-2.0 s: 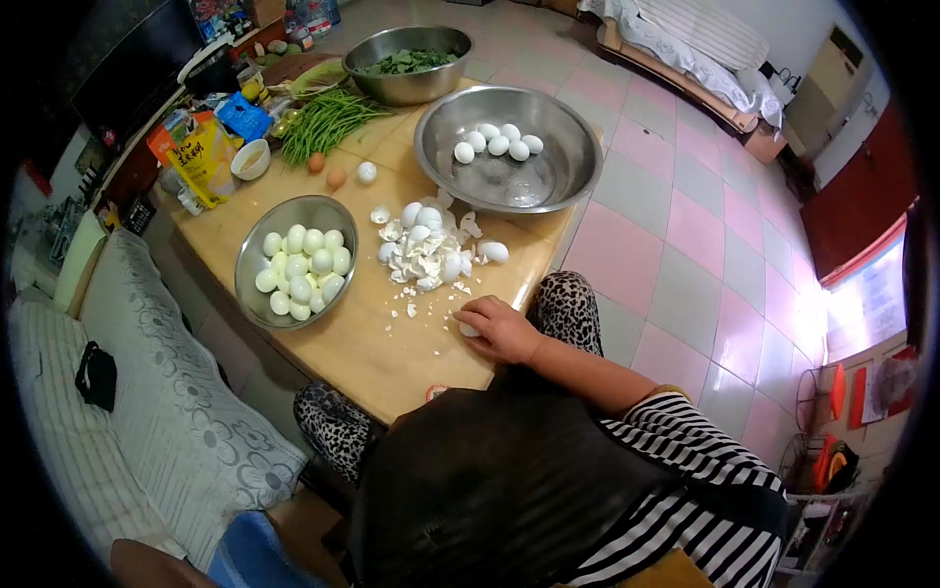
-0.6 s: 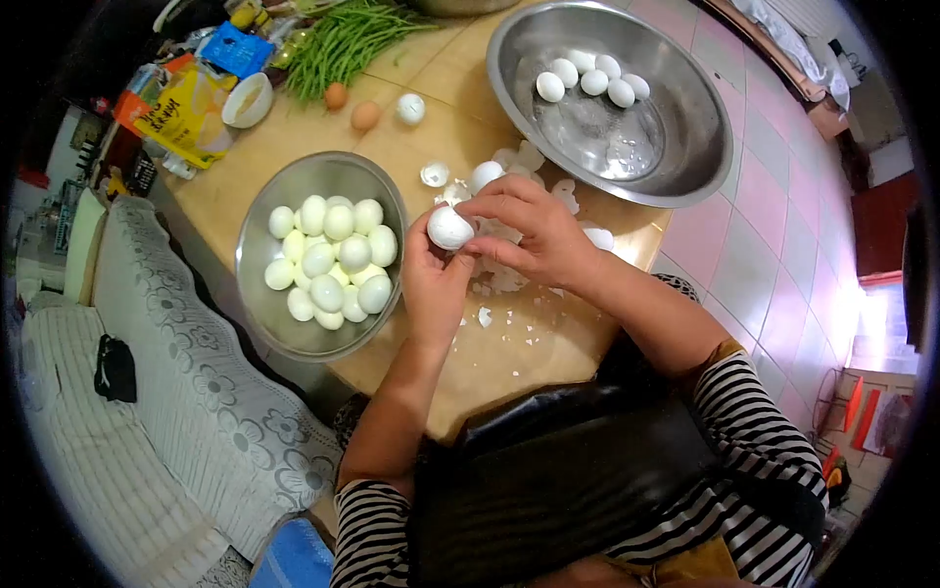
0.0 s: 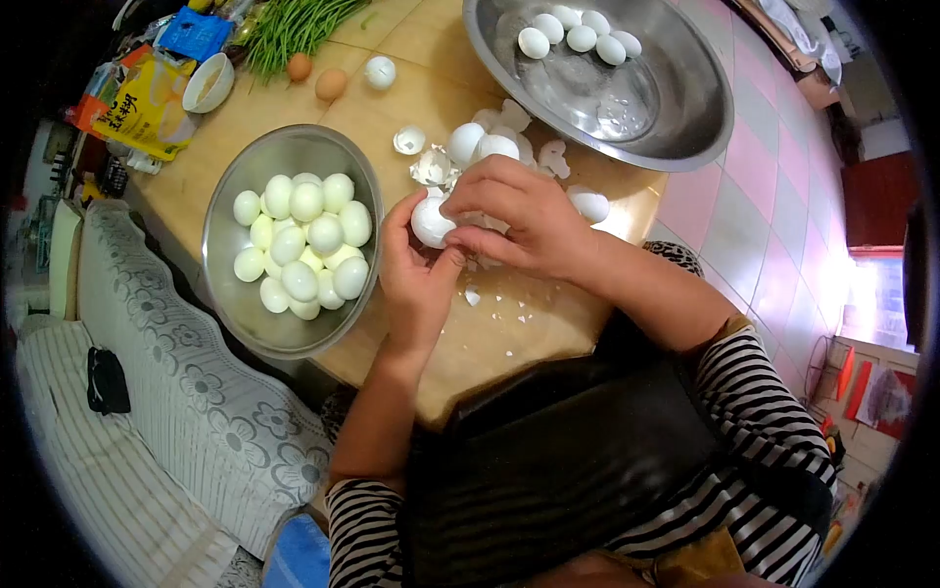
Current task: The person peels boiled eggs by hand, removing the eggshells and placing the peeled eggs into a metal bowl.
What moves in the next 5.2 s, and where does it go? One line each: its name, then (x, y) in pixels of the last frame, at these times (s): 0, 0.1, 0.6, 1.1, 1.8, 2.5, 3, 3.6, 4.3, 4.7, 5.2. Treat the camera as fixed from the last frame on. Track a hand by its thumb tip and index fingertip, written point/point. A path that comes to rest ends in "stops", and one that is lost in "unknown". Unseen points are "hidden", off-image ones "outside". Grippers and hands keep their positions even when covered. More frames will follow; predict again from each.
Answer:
white boiled egg: (433, 222) (433, 224) (437, 225) (440, 229) (439, 231) (454, 235) (450, 226) (454, 239) (457, 230) (455, 224) (447, 226)
left hand: (463, 237)/(422, 189) (465, 238)/(424, 193) (471, 238)/(431, 197) (468, 240)/(431, 207) (473, 244)/(430, 193) (472, 252)/(441, 204) (466, 245)/(442, 202) (475, 251)/(450, 207) (460, 241)/(451, 209) (435, 237)/(452, 212) (417, 230)/(442, 208)
right hand: (461, 238)/(455, 208) (460, 239)/(457, 211) (468, 237)/(468, 224) (477, 216)/(474, 200) (462, 229)/(446, 204) (486, 189)/(481, 181) (478, 203)/(467, 176) (473, 225)/(454, 208) (489, 196)/(475, 182) (484, 186)/(475, 171) (469, 255)/(452, 203)

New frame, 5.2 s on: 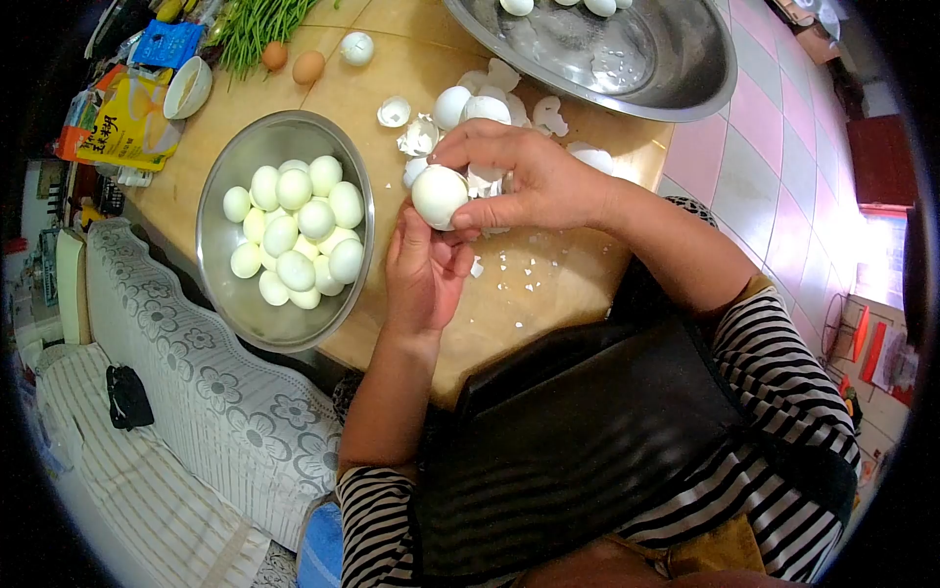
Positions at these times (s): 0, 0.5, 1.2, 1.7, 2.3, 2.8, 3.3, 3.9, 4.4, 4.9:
white boiled egg: (439, 197) (450, 163) (445, 201) (444, 212) (436, 222) (455, 239) (305, 244) (306, 253) stops
white eggshell piece: (483, 179) (504, 149) (473, 191) (460, 185) (497, 125) hidden hidden hidden hidden hidden
left hand: (406, 205)/(432, 178) (450, 216)/(441, 209) (470, 219)/(438, 181) (462, 219)/(435, 172) (383, 199)/(423, 165) (405, 209)/(411, 171) (229, 270)/(207, 246) (542, 293)/(480, 195) (496, 248)/(487, 208) (488, 257)/(495, 236)
right hand: (462, 226)/(439, 172) (464, 189)/(456, 138) (460, 219)/(438, 178) (463, 202)/(445, 175) (491, 138)/(491, 113) (480, 150)/(461, 112) (485, 144)/(450, 115) (474, 185)/(425, 173) outside (522, 37)/(512, 5)

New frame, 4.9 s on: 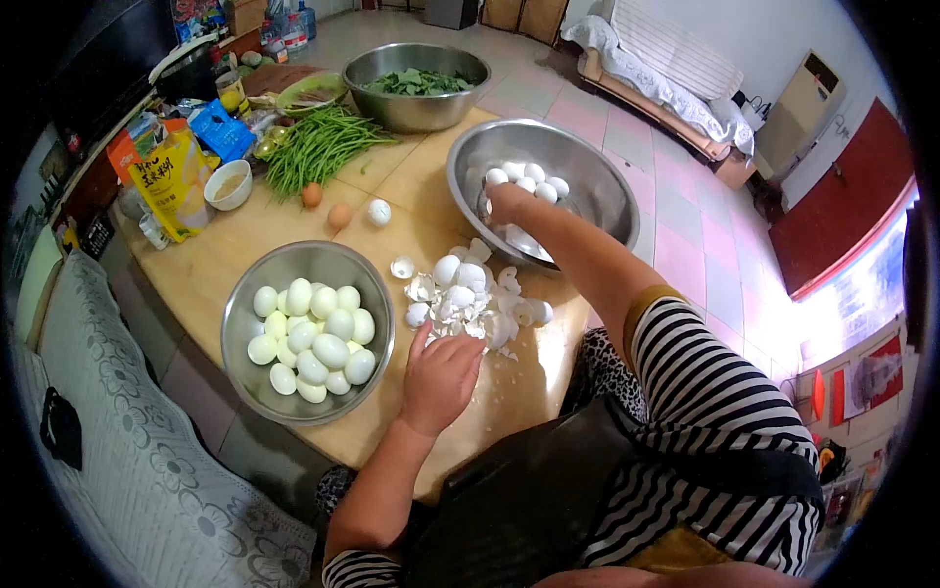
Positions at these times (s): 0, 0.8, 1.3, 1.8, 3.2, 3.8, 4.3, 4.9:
white boiled egg: (489, 204) (560, 366) (523, 382) (523, 393) (517, 397) (446, 290) (438, 290) (444, 308)
left hand: (475, 359)/(480, 344) (451, 423)/(456, 412) (421, 440)/(420, 429) (420, 433)/(417, 421) (427, 433)/(425, 422) (456, 311)/(428, 274) (451, 309)/(424, 271) (457, 324)/(433, 286)
right hand: (491, 222)/(486, 197) (552, 387)/(556, 347) (536, 401)/(520, 387) (525, 405)/(525, 370) (520, 411)/(499, 397) (452, 307)/(445, 271) (460, 290)/(451, 275) (463, 309)/(464, 298)

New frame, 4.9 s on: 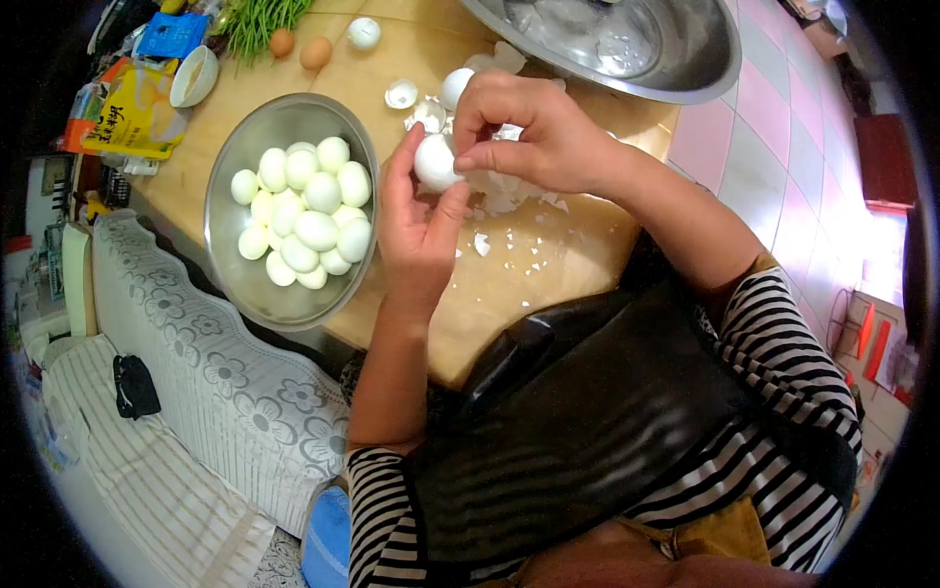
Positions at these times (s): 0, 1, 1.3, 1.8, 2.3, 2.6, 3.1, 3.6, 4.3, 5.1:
white boiled egg: (438, 162) (436, 161) (444, 164) (445, 165) (437, 165) (442, 163) (442, 173) (450, 175) (453, 165) (456, 178)
left hand: (464, 183)/(422, 127) (462, 180)/(422, 129) (467, 187)/(427, 131) (467, 185)/(430, 135) (458, 178)/(423, 140) (465, 180)/(420, 139) (477, 190)/(421, 149) (482, 192)/(427, 152) (462, 181)/(435, 129) (481, 188)/(442, 140)
right hand: (466, 164)/(467, 144) (469, 169)/(452, 144) (474, 169)/(467, 152) (474, 167)/(475, 152) (480, 168)/(483, 156) (481, 157)/(489, 139) (461, 166)/(442, 140) (473, 153)/(455, 140) (471, 145)/(458, 117) (468, 160)/(448, 145)

